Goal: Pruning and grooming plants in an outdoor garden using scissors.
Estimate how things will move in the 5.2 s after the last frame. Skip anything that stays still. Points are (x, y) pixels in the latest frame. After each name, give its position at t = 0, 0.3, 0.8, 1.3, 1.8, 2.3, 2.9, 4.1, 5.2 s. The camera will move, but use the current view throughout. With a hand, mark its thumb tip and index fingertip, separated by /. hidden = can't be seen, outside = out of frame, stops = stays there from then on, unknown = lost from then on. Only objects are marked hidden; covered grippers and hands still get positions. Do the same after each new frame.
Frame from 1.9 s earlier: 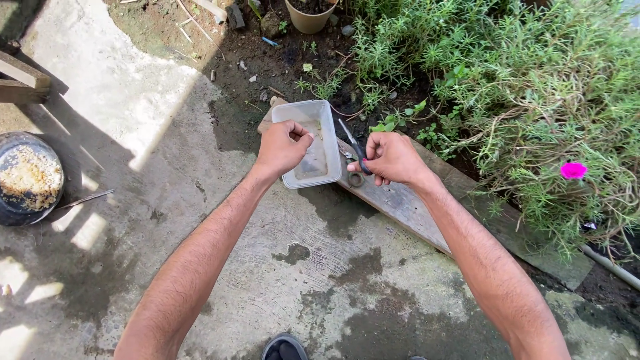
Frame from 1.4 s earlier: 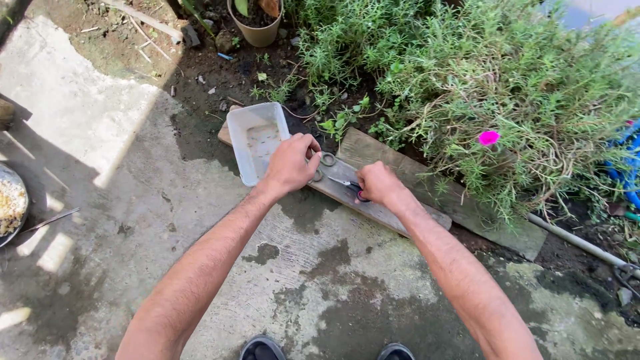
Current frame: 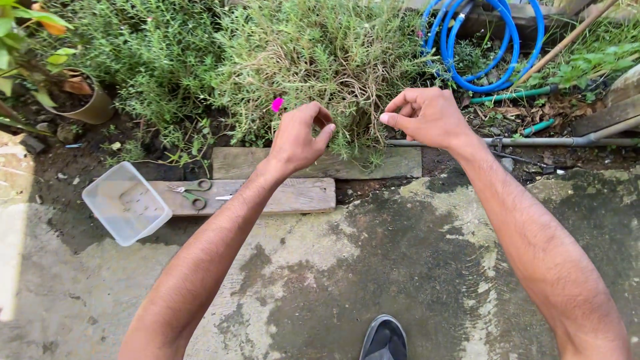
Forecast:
stem with magenta flower: (277, 105) (277, 105) (277, 105) (277, 105) (277, 105) (278, 93) (278, 88) (340, 93) (334, 105)
left hand: (333, 127)/(326, 122) (349, 144)/(345, 142) (315, 168)/(310, 160) (310, 166)/(302, 156) (306, 147)/(283, 134) (287, 141)/(289, 141) (270, 129)/(293, 136) (302, 140)/(309, 143) (355, 129)/(346, 127)
right hand: (385, 117)/(389, 114) (396, 130)/(398, 131) (346, 168)/(343, 160) (330, 148)/(324, 151) (323, 143)/(316, 140) (316, 141)/(319, 147) (301, 127)/(294, 135) (326, 126)/(320, 135) (389, 116)/(394, 109)

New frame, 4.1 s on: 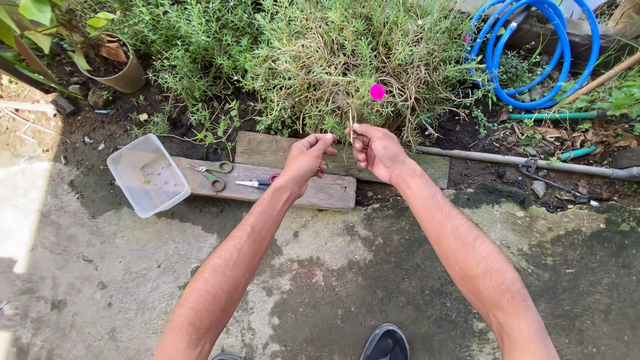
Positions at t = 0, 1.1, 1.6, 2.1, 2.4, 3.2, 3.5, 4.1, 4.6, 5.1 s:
black and pink handled scissors: (259, 184) (259, 184) (259, 184) (259, 184) (259, 184) (256, 189) (260, 188) (266, 183) (315, 152) (369, 164)
stem with magenta flower: (377, 93) (367, 103) (356, 90) (356, 93) (354, 101) (339, 110) stops
left hand: (329, 137)/(336, 140) (385, 132)/(376, 127) (385, 103)/(399, 121) (392, 118)/(386, 124) (371, 131)/(348, 131) (219, 188)/(209, 183) (237, 196)/(240, 186) (239, 188)/(239, 179) (275, 151)/(270, 139) (327, 151)/(325, 144)
right hand: (356, 125)/(348, 133) (422, 122)/(429, 115) (423, 124)/(419, 124) (425, 127)/(423, 123) (405, 143)/(409, 146) (254, 199)/(257, 187) (264, 195)/(259, 184) (269, 189)/(261, 175) (315, 172)/(315, 155) (370, 184)/(375, 167)

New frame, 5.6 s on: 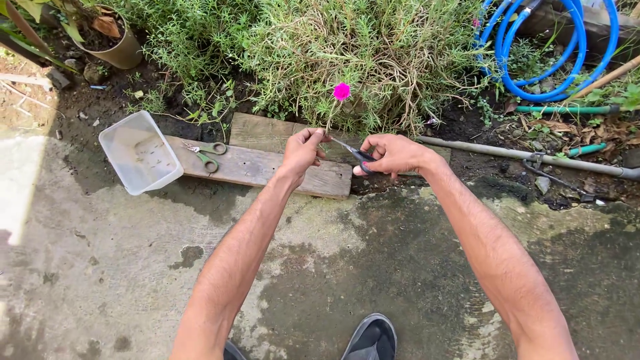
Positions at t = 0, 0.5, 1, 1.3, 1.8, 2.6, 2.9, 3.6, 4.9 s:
black and pink handled scissors: (357, 154) (346, 146) (337, 142) (340, 143) (329, 110) (214, 104) (136, 153) (134, 174) (151, 160)
left hand: (321, 131)/(328, 134) (319, 130)/(319, 126) (314, 129)/(306, 122) (311, 129)/(304, 122) (302, 118)/(293, 103) (144, 134)/(130, 103) (57, 140)/(58, 130) (99, 158)/(105, 156) (113, 169)/(110, 160)
right hand: (357, 173)/(364, 159) (342, 159)/(349, 151) (333, 152)/(340, 148) (337, 153)/(340, 154) (321, 129)/(320, 120) (175, 150)/(182, 116) (102, 199)/(113, 167) (112, 191)/(133, 184) (133, 172)/(154, 173)

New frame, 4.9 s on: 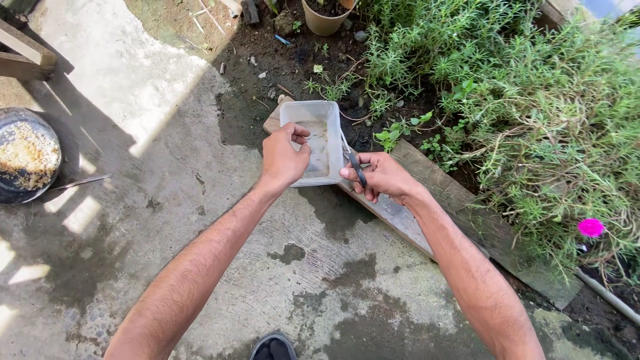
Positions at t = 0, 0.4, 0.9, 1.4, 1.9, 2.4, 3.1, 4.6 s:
black and pink handled scissors: (354, 163) (405, 197) (612, 263) outside (621, 294) (564, 290) (538, 268) outside
stem with magenta flower: (590, 228) (590, 228) (590, 228) (590, 228) (590, 228) (557, 209) (587, 220) hidden
left hand: (305, 146)/(305, 135) (364, 151)/(362, 140) (495, 183)/(490, 170) (522, 204)/(515, 197) (515, 237)/(506, 230) (508, 237)/(504, 232) (509, 224)/(502, 224) outside/(639, 239)
right hand: (343, 172)/(351, 178) (397, 216)/(392, 202) (590, 281)/(577, 252) outside/(632, 294) (608, 315)/(594, 288) (558, 308)/(546, 286) (535, 283)/(518, 270) outside/(637, 260)

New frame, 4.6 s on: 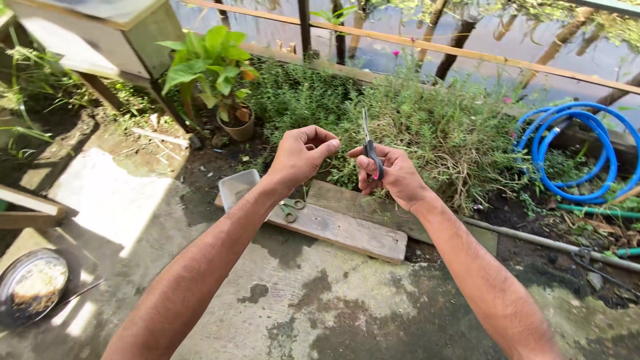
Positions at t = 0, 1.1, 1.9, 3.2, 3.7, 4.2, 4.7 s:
black and pink handled scissors: (369, 149) (244, 170) (238, 173) (444, 192) (444, 215) (400, 232) (374, 241)
left hand: (337, 143)/(336, 143) (235, 189)/(230, 185) (219, 195)/(216, 192) (378, 159)/(374, 154) (382, 184)/(377, 180) (364, 196)/(360, 195) (366, 206)/(364, 204)
right hand: (362, 158)/(352, 156) (238, 183)/(243, 171) (237, 185)/(240, 178) (437, 206)/(444, 188) (435, 229)/(437, 218) (406, 243)/(413, 240) (385, 248)/(387, 246)

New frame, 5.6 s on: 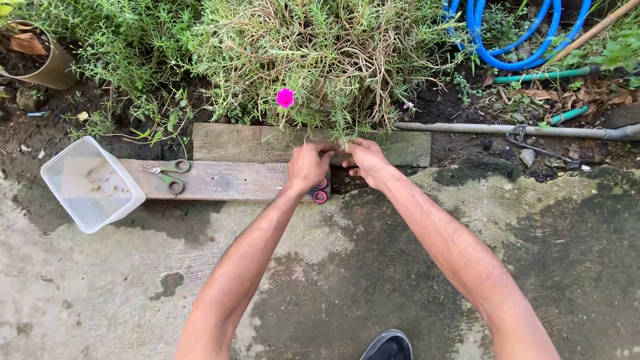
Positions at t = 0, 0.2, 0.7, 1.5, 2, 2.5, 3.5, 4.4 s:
black and pink handled scissors: (319, 191) (319, 191) (319, 191) (308, 192) (343, 175) (343, 163) (323, 160) (314, 168)
left hand: (331, 154)/(332, 147) (331, 160)/(329, 158) (324, 172)/(321, 173) (287, 174)/(283, 174) (308, 145)/(306, 147) (308, 148)/(310, 144) (300, 153)/(303, 155) (255, 147)/(262, 152)
right hand: (342, 143)/(338, 146) (347, 143)/(338, 143) (329, 156)/(326, 156) (322, 198)/(317, 179) (353, 189)/(345, 177) (341, 171)/(343, 168) (324, 171)/(330, 168) (313, 185)/(299, 157)

